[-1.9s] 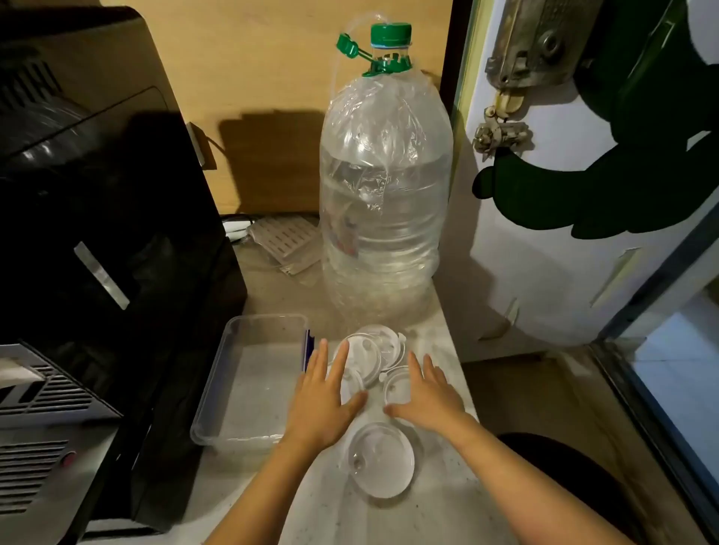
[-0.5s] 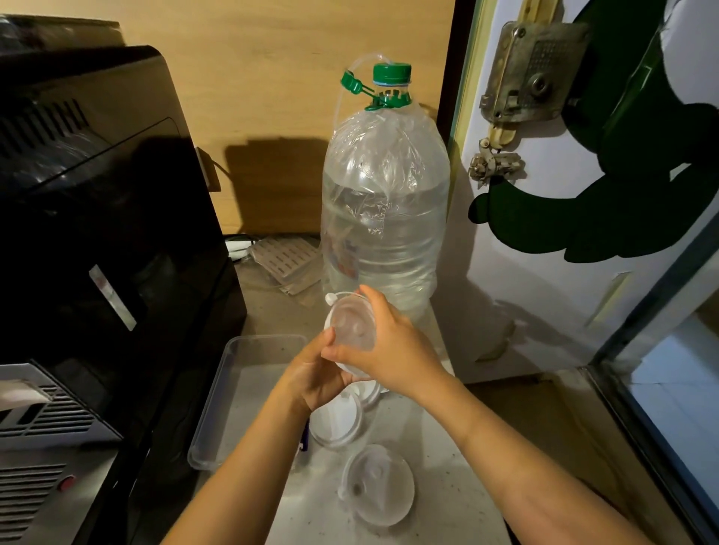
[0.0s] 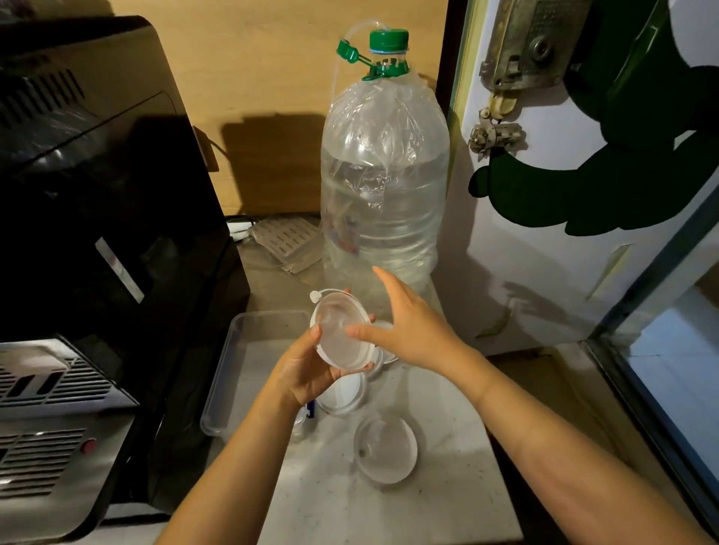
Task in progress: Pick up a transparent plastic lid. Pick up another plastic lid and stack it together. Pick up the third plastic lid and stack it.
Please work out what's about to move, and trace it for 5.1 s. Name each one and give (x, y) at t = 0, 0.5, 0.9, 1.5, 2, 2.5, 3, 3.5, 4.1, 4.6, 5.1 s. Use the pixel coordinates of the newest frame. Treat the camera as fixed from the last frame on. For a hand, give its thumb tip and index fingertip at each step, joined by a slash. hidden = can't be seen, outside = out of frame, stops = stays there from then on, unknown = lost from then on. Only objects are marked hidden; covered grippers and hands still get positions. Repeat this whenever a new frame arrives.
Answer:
translucent round plastic lid: (343, 330) (331, 396) (327, 413) (323, 382) (320, 313) hidden hidden hidden hidden hidden hidden
translucent round plastic lid: (385, 447) (385, 447) (375, 453) (399, 367) (353, 300) (326, 287) (304, 292) (285, 317) (279, 334) (286, 338) (322, 310)
translucent round plastic lid: (342, 391) (342, 391) (342, 391) (342, 391) (342, 391) (342, 391) (342, 391) (334, 379) (332, 385) (345, 370) (357, 313)
left hand: (328, 332)/(365, 303) (317, 390)/(351, 361) (310, 417)/(347, 380) (307, 389)/(343, 354) (324, 317)/(360, 293) (309, 296)/(348, 273) (295, 295)/(327, 273) (274, 320)/(304, 301) (269, 343)/(293, 319) (280, 340)/(296, 322) (339, 326)/(329, 285)
right hand: (338, 326)/(369, 257) (366, 439)/(380, 360) (366, 496)/(368, 407) (387, 401)/(398, 341) (334, 319)/(355, 258) (304, 307)/(330, 243) (318, 279)/(335, 246) (345, 405)/(338, 335) (342, 412)/(328, 355) (359, 396)/(343, 339) (375, 346)/(359, 291)

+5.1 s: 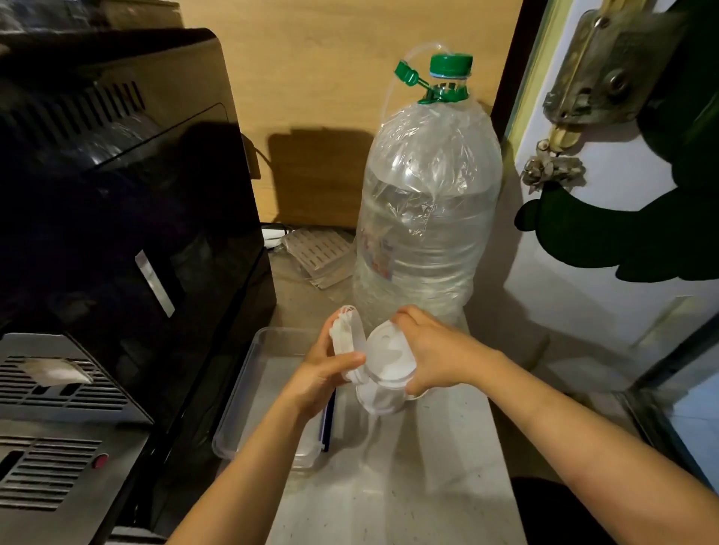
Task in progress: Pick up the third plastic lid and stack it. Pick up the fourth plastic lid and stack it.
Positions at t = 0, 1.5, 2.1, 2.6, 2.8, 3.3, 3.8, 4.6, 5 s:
translucent round plastic lid: (390, 354) (371, 338) (362, 351) (324, 359) (320, 363) (317, 364) (323, 351) hidden hidden
translucent round plastic lid: (381, 394) (381, 394) (381, 394) (382, 387) (383, 387) (380, 381) (380, 357) (354, 301) (348, 314)
left hand: (368, 364)/(360, 313) (359, 334)/(378, 309) (361, 349)/(377, 321) (317, 367)/(332, 334) (314, 373)/(330, 341) (313, 372)/(324, 343) (325, 356)/(323, 329) (372, 315)/(366, 287) (367, 327)/(360, 294)
right hand: (403, 387)/(391, 323) (358, 376)/(348, 280) (346, 387)/(337, 290) (392, 380)/(412, 366) (384, 384)/(405, 395) (384, 381)/(403, 389) (377, 347)/(388, 341) (356, 304)/(335, 293) (342, 349)/(321, 330)

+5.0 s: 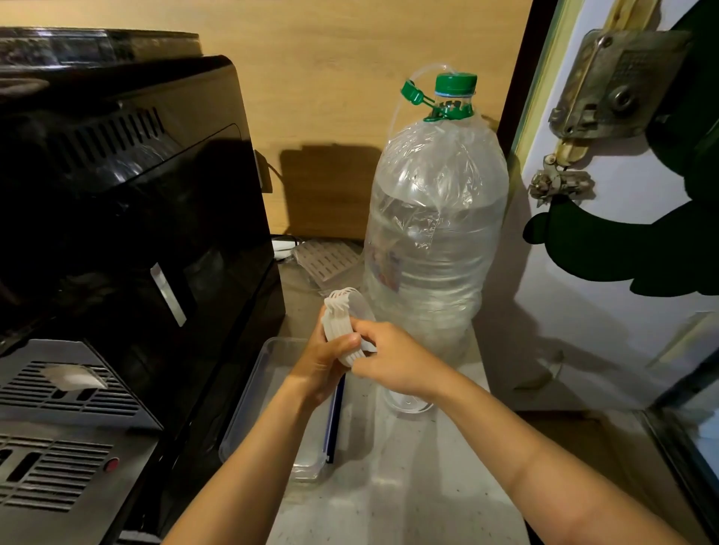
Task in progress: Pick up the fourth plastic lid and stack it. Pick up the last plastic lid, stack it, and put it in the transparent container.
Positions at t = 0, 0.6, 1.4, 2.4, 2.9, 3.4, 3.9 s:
translucent round plastic lid: (352, 326) (343, 352) (326, 364) (357, 348) hidden hidden hidden
translucent round plastic lid: (409, 394) (409, 394) (402, 385) (391, 332) (383, 360) (386, 375) (382, 376)
left hand: (370, 339)/(365, 306) (341, 364)/(344, 329) (323, 372)/(329, 341) (350, 346)/(373, 332) (365, 320)/(397, 312) (367, 352)/(397, 330) (377, 365)/(399, 331)
right hand: (346, 360)/(326, 341) (383, 362)/(383, 314) (376, 404)/(406, 353) (390, 372)/(383, 275) (399, 373)/(354, 294) (397, 363)/(350, 315) (399, 345)/(348, 323)

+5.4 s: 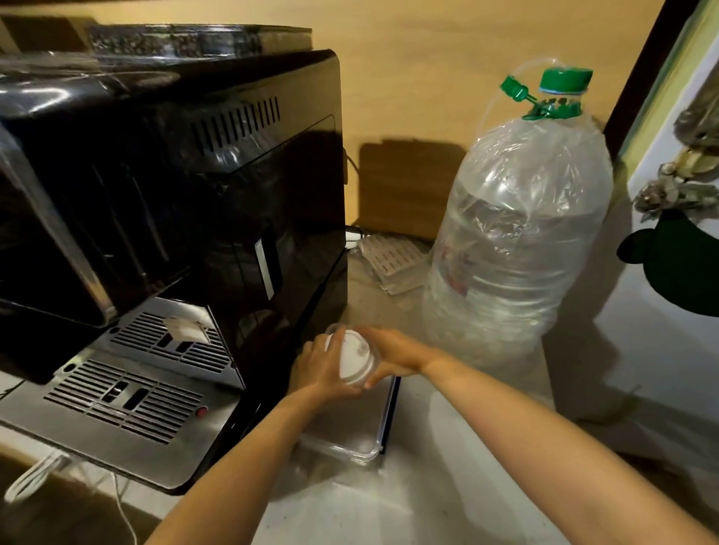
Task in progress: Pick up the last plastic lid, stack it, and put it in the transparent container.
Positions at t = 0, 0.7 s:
translucent round plastic lid: (352, 356) (354, 390)
left hand: (367, 383)/(342, 319) (376, 413)/(350, 355)
right hand: (362, 387)/(346, 333) (374, 402)/(361, 366)

